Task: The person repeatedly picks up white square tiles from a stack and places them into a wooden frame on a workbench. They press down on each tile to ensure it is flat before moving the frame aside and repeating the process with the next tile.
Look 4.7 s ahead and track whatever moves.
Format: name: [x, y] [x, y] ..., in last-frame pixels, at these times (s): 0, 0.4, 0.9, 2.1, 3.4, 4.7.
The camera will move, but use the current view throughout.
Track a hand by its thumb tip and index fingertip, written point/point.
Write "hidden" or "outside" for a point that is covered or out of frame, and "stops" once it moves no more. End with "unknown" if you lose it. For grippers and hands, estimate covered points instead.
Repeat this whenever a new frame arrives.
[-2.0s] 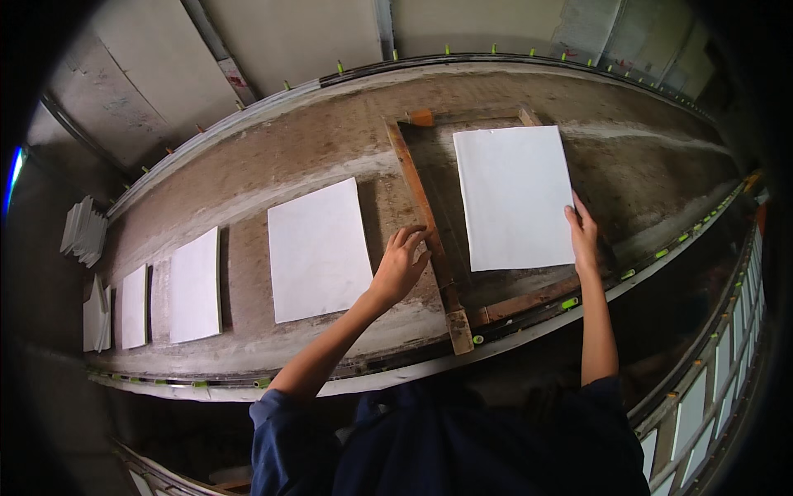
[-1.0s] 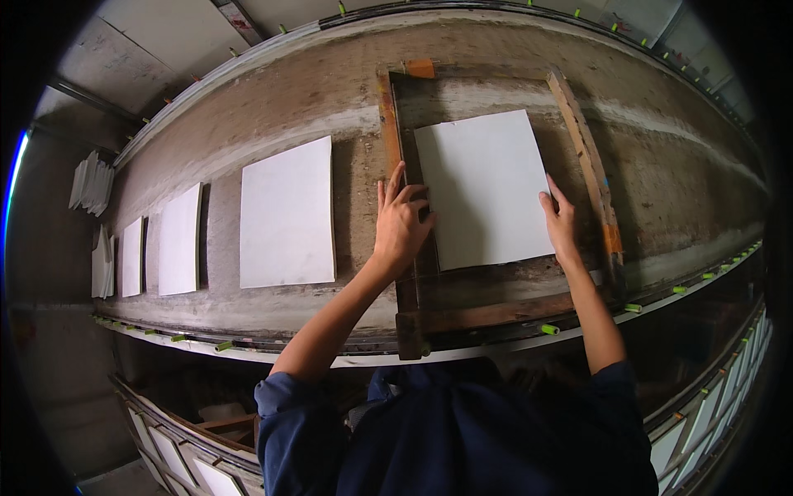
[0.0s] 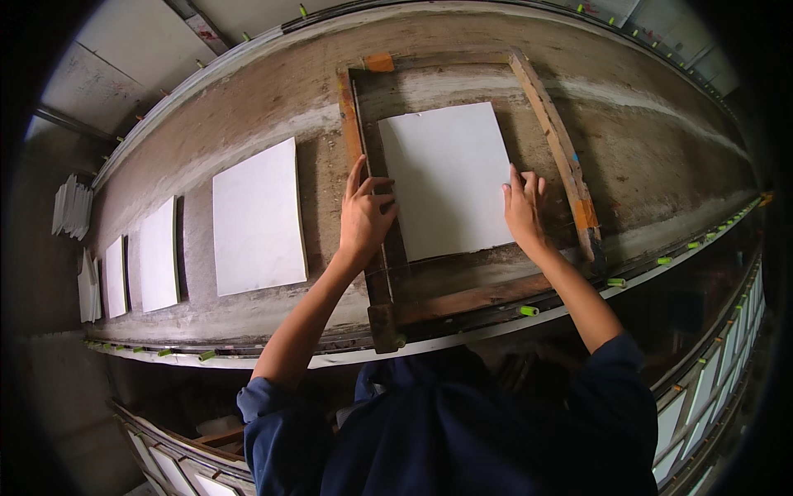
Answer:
wooden frame: [463, 181] [463, 181] [463, 181] [463, 181] [463, 181] [596, 156]
left hand: [394, 206]/[394, 200] [396, 212]/[396, 209] [397, 208]/[397, 205] [455, 190]/[419, 136] [464, 229]/[442, 170] [526, 154]/[523, 123]
right hand: [503, 187]/[511, 168] [504, 188]/[511, 168] [508, 191]/[515, 170] [450, 160]/[448, 128] [485, 192]/[490, 157] [643, 165]/[654, 139]

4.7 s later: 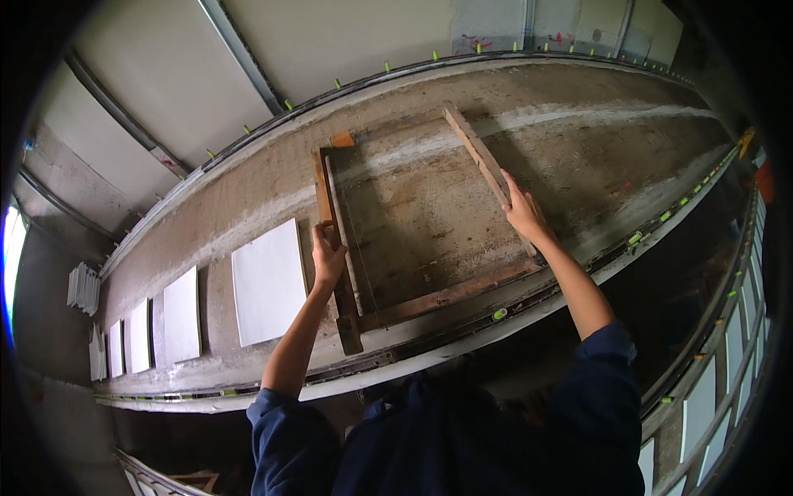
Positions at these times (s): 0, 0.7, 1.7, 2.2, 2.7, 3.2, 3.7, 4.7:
wooden frame: [421, 221] [433, 235] [412, 211] stops
left hand: [339, 248]/[326, 223] [354, 263]/[352, 244] [240, 362]/[231, 345] [207, 377]/[202, 368] [170, 379]/[165, 372] [150, 391]/[144, 381] [140, 388]/[137, 380] [121, 390]/[112, 381]
right hand: [504, 201]/[502, 165] [523, 213]/[517, 181] [266, 350]/[258, 331] [227, 374]/[221, 361] [192, 378]/[187, 365] [151, 389]/[147, 377] [146, 385]/[144, 379] [130, 394]/[126, 379]

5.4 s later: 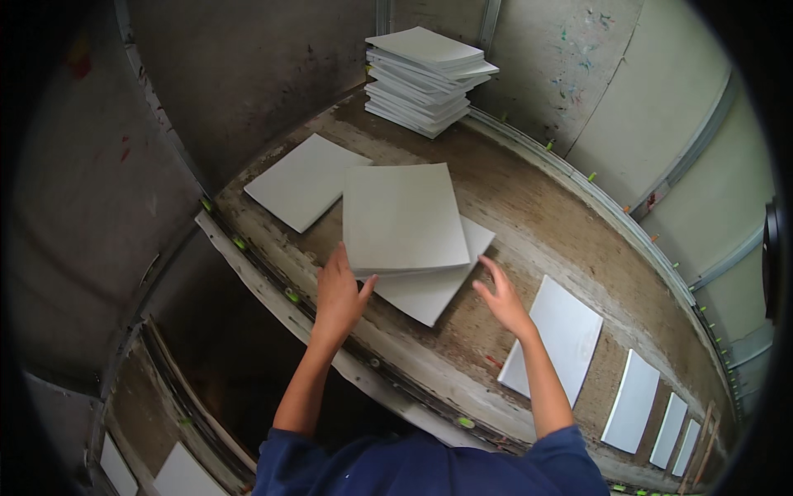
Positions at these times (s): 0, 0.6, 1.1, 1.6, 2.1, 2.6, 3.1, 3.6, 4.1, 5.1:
white square tile: [401, 217] [405, 216] [540, 282] [625, 431] [634, 428] [657, 431] [666, 452] [673, 448] [687, 456] [701, 454]
left hand: [373, 278]/[342, 245] [368, 250]/[348, 240] [463, 333]/[451, 279] [567, 440]/[580, 399] [591, 427]/[603, 396] [619, 445]/[637, 414] [637, 461]/[650, 434] [641, 465]/[655, 438] [666, 468]/[680, 447] [681, 465]/[694, 447]
right hand: [476, 286]/[484, 260] [464, 252]/[480, 225] [579, 367]/[608, 336] [613, 469]/[615, 463] [622, 464]/[622, 459] [647, 456]/[646, 450] [656, 472]/[654, 468] [665, 466]/[666, 459] [676, 471]/[677, 465] [691, 468]/[693, 463]

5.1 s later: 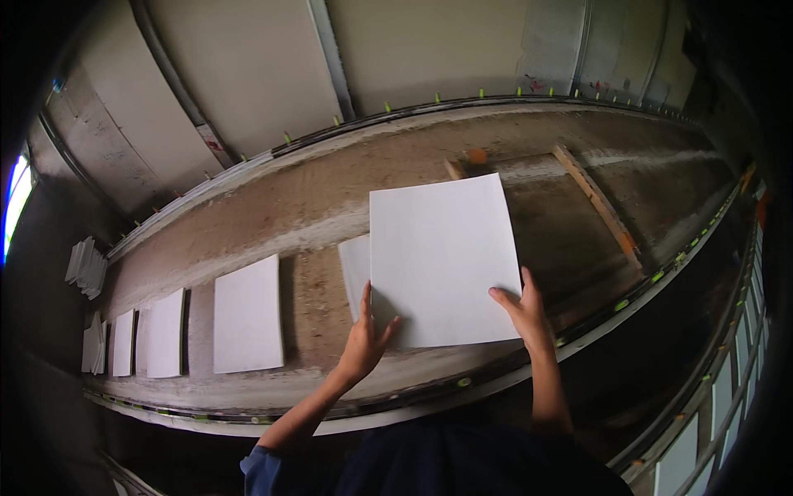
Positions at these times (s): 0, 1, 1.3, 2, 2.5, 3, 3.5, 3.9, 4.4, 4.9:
white square tile: [444, 260] [566, 219] [559, 231] [544, 240] [547, 234] stops
left hand: [396, 323]/[364, 280] [534, 268]/[509, 233] [515, 262]/[509, 251] [514, 264]/[509, 261] [514, 269]/[508, 258] [516, 272]/[512, 262] [515, 271]/[511, 262] [534, 276]/[514, 263] [550, 254]/[506, 220] [529, 197]/[505, 179]
right hand: [490, 291]/[516, 268] [590, 215]/[589, 199] [587, 220]/[585, 204] [571, 226]/[571, 208] [559, 230]/[567, 204] [561, 234]/[569, 208] [560, 234]/[569, 207] [563, 234]/[571, 211] [565, 236]/[568, 212] [529, 196]/[531, 177]

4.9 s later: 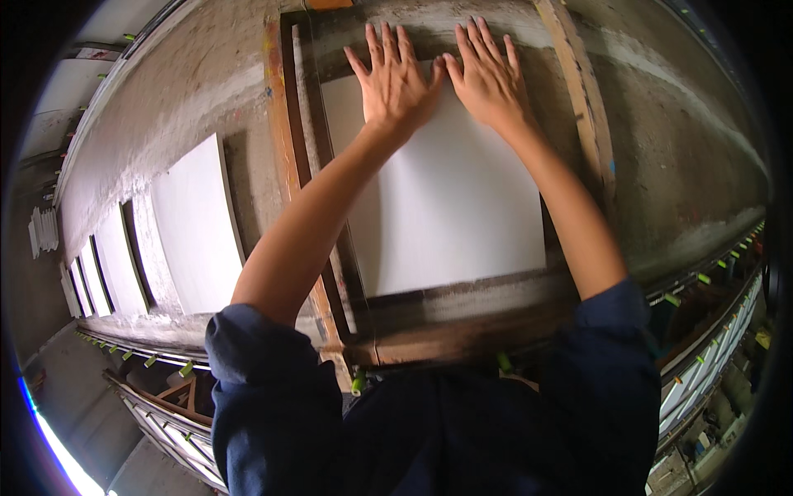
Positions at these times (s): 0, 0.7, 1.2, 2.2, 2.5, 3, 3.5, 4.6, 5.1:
wooden frame: [444, 167] [444, 167] [444, 167] [457, 180] [602, 155] [634, 157] [648, 180] [654, 153] [654, 153]
left hand: [440, 66]/[397, 28] [465, 263]/[452, 166] [431, 115]/[363, 52] [308, 184]/[293, 135] [429, 104]/[442, 24] [537, 119]/[539, 78] [554, 153]/[562, 112] [532, 316]/[527, 281] [306, 316]/[277, 296]
right hand: [448, 61]/[464, 27] [448, 222]/[464, 162] [459, 100]/[489, 56] [588, 174]/[614, 118] [670, 153]/[694, 108] [670, 159]/[686, 127] [677, 185]/[680, 157] [608, 290]/[619, 258] [349, 352]/[326, 326]

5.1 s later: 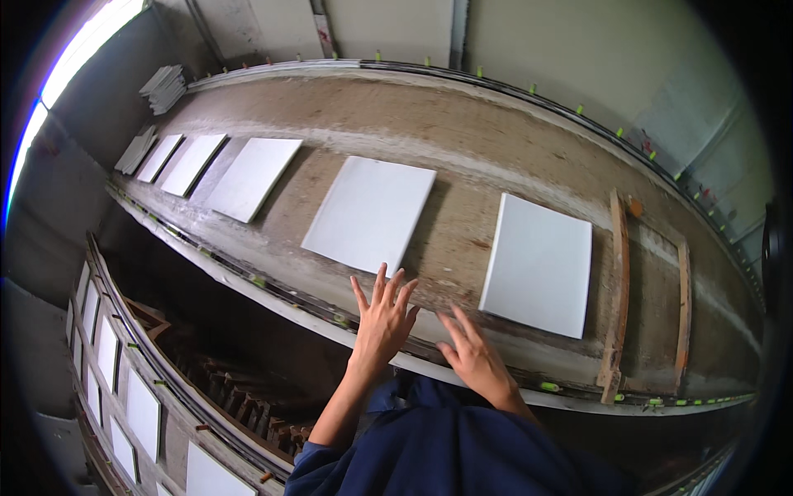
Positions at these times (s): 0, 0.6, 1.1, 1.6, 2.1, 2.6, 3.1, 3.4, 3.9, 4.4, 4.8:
left hand: [416, 310]/[413, 281] [389, 305]/[384, 265] [248, 247]/[244, 220] [238, 258]/[248, 239] [177, 205]/[179, 189] [173, 215]/[176, 196] [148, 197]/[153, 181] [151, 186]/[153, 169] [148, 199]/[156, 173] [129, 178]/[126, 166] [131, 174]/[131, 165]
right hand: [439, 347]/[442, 315] [402, 342]/[399, 297] [289, 264]/[309, 237] [273, 266]/[285, 240] [219, 214]/[228, 195] [183, 225]/[193, 201] [171, 196]/[180, 176] [156, 182]/[165, 162] [158, 190]/[168, 169] [136, 174]/[140, 152] [144, 160]/[148, 145]

